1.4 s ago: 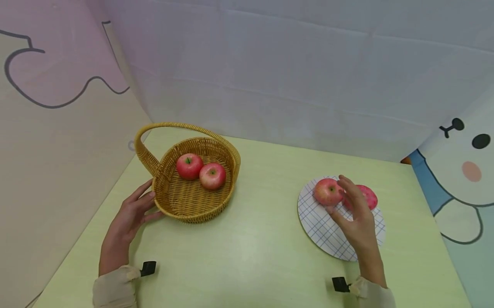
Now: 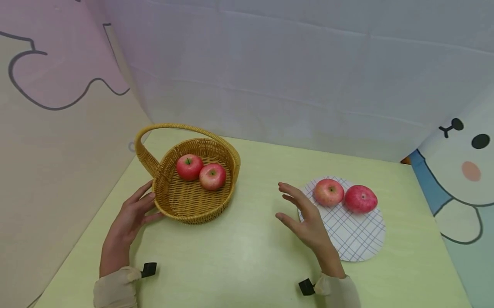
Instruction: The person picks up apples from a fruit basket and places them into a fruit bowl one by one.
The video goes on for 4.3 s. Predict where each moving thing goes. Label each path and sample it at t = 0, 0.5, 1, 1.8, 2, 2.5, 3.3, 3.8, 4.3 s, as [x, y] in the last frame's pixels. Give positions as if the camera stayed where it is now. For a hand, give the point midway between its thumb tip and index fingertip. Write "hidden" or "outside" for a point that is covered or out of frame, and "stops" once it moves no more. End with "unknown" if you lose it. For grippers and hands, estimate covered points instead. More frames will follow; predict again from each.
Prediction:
right hand: [279, 202] [257, 203] [244, 202] [212, 192] [208, 185] [206, 174] [208, 170] stops

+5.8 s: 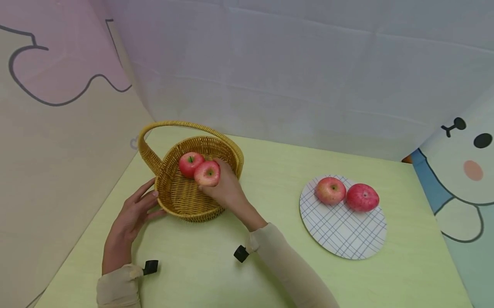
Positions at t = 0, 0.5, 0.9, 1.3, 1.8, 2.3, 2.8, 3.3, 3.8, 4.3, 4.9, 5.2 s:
pink-red apple: [207, 175] [206, 177] [208, 181] [217, 188] [233, 194] [260, 196] [276, 196] [293, 197] [309, 204] [329, 210] [353, 217] [366, 222]
right hand: [205, 172] [201, 175] [205, 180] [215, 187] [231, 194] [257, 195] [275, 195] [292, 196] [310, 202] [330, 208] [355, 214] [368, 218]

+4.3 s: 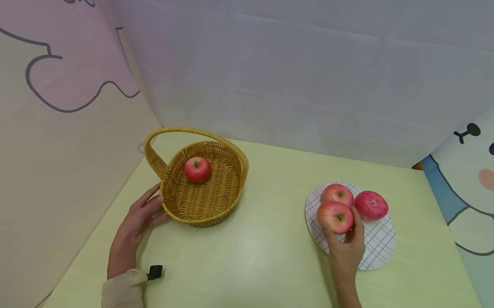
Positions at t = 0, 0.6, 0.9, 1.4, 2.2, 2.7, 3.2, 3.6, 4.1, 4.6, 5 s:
pink-red apple: [335, 217] [360, 225] [374, 231] [377, 235] [375, 237] [375, 236] stops
right hand: [337, 215] [363, 222] [376, 226] [380, 231] [379, 230] [377, 230] [380, 230] [383, 229] [382, 226] [366, 223] [354, 224]

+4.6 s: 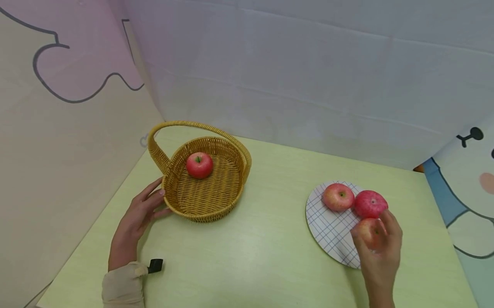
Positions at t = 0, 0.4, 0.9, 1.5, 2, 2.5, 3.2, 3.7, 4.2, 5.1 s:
right hand: [367, 223] [354, 223] [336, 219] [312, 215] [294, 214] [274, 210] [247, 206] [225, 196] [210, 182] [200, 162]

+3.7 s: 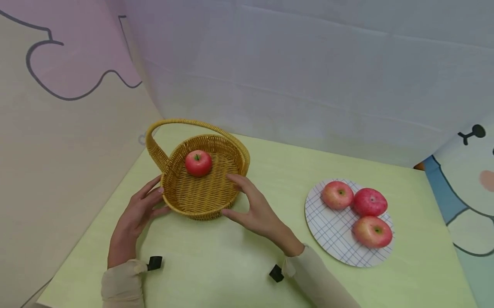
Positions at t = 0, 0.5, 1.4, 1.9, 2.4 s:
right hand: [223, 194] [208, 180] [198, 161] stops

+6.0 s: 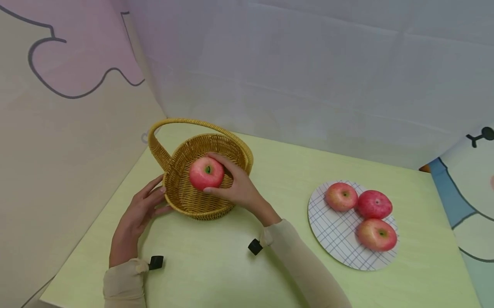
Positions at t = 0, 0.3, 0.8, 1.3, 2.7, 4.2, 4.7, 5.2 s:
red apple with green stem: [206, 174] [211, 178] [225, 187] [245, 189] [322, 205] [342, 225] stops
right hand: [204, 173] [208, 177] [222, 188] [243, 190] [325, 203] [343, 219] stops

